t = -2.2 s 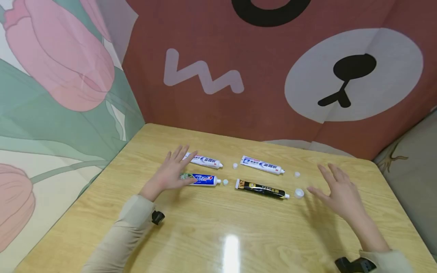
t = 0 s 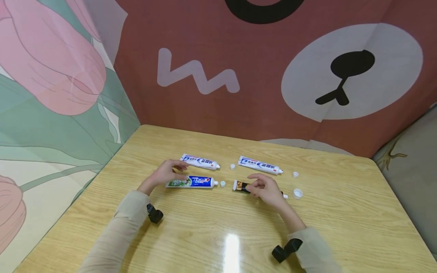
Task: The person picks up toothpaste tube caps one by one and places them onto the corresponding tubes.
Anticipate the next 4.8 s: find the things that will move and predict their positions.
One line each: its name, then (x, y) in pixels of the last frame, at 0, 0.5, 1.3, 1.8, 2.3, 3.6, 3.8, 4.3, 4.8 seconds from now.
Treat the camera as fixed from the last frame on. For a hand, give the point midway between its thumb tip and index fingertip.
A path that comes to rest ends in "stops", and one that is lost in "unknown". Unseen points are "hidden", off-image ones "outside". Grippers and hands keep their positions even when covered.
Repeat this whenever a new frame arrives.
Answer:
left hand: (190, 172) (190, 175) (191, 177) (191, 181) (191, 184) (189, 179) stops
right hand: (249, 183) (234, 183) (224, 188) (221, 189) (220, 192) (226, 190) (225, 190) (222, 188) (222, 187)

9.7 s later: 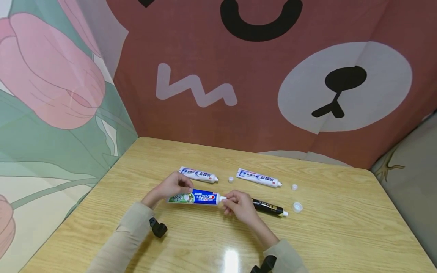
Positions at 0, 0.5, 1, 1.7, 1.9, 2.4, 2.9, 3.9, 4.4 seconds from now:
small white cap: (223, 199) (222, 208) (222, 204) stops
left hand: (195, 190) (196, 197) (195, 191) (199, 186) (203, 185) (209, 185) (222, 186) (237, 181) (241, 188)
right hand: (225, 202) (223, 211) (224, 207) (235, 210) (241, 208) (257, 207) (277, 205) (296, 195) (299, 198)

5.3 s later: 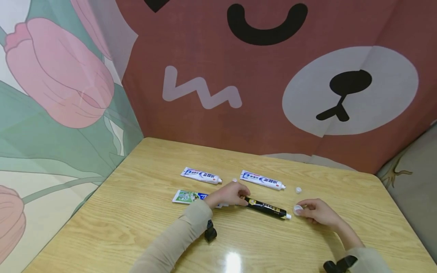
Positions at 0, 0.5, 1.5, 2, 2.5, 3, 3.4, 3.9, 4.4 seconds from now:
black toothpaste tube: (264, 208) (264, 208) (261, 210) (260, 208) (257, 201) (258, 197) (260, 200) (261, 195) (259, 191)
large white cap: (298, 210) (298, 207) (297, 205) (297, 205) (297, 204) (294, 198) (292, 194) (294, 193) (295, 192)
left hand: (251, 200) (252, 204) (251, 209) (251, 201) (250, 196) (252, 193) (254, 192) (252, 188) (251, 186)
right hand: (298, 209) (298, 206) (297, 204) (298, 207) (298, 206) (296, 198) (294, 193) (297, 194) (297, 191)

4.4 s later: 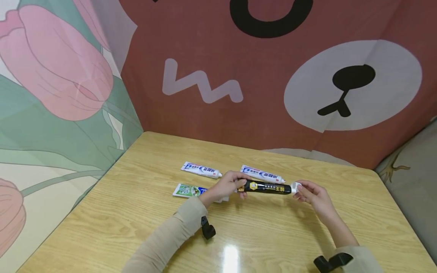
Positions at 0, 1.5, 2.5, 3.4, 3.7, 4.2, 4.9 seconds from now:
right hand: (298, 186) (297, 194) (297, 194) (293, 194) (298, 196) (297, 191) (296, 191)

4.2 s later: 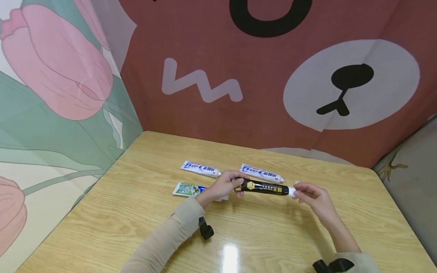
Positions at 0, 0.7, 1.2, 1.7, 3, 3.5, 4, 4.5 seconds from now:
black toothpaste tube: (264, 187) (264, 187) (266, 188) (266, 191) (265, 197) stops
large white cap: (292, 192) (292, 191) (294, 191) (292, 195) (291, 201) stops
left hand: (249, 180) (249, 179) (253, 182) (253, 185) (253, 191) (247, 184) (255, 175) (261, 167)
right hand: (296, 190) (295, 189) (295, 188) (293, 191) (292, 198) (292, 196) (298, 188) (300, 182)

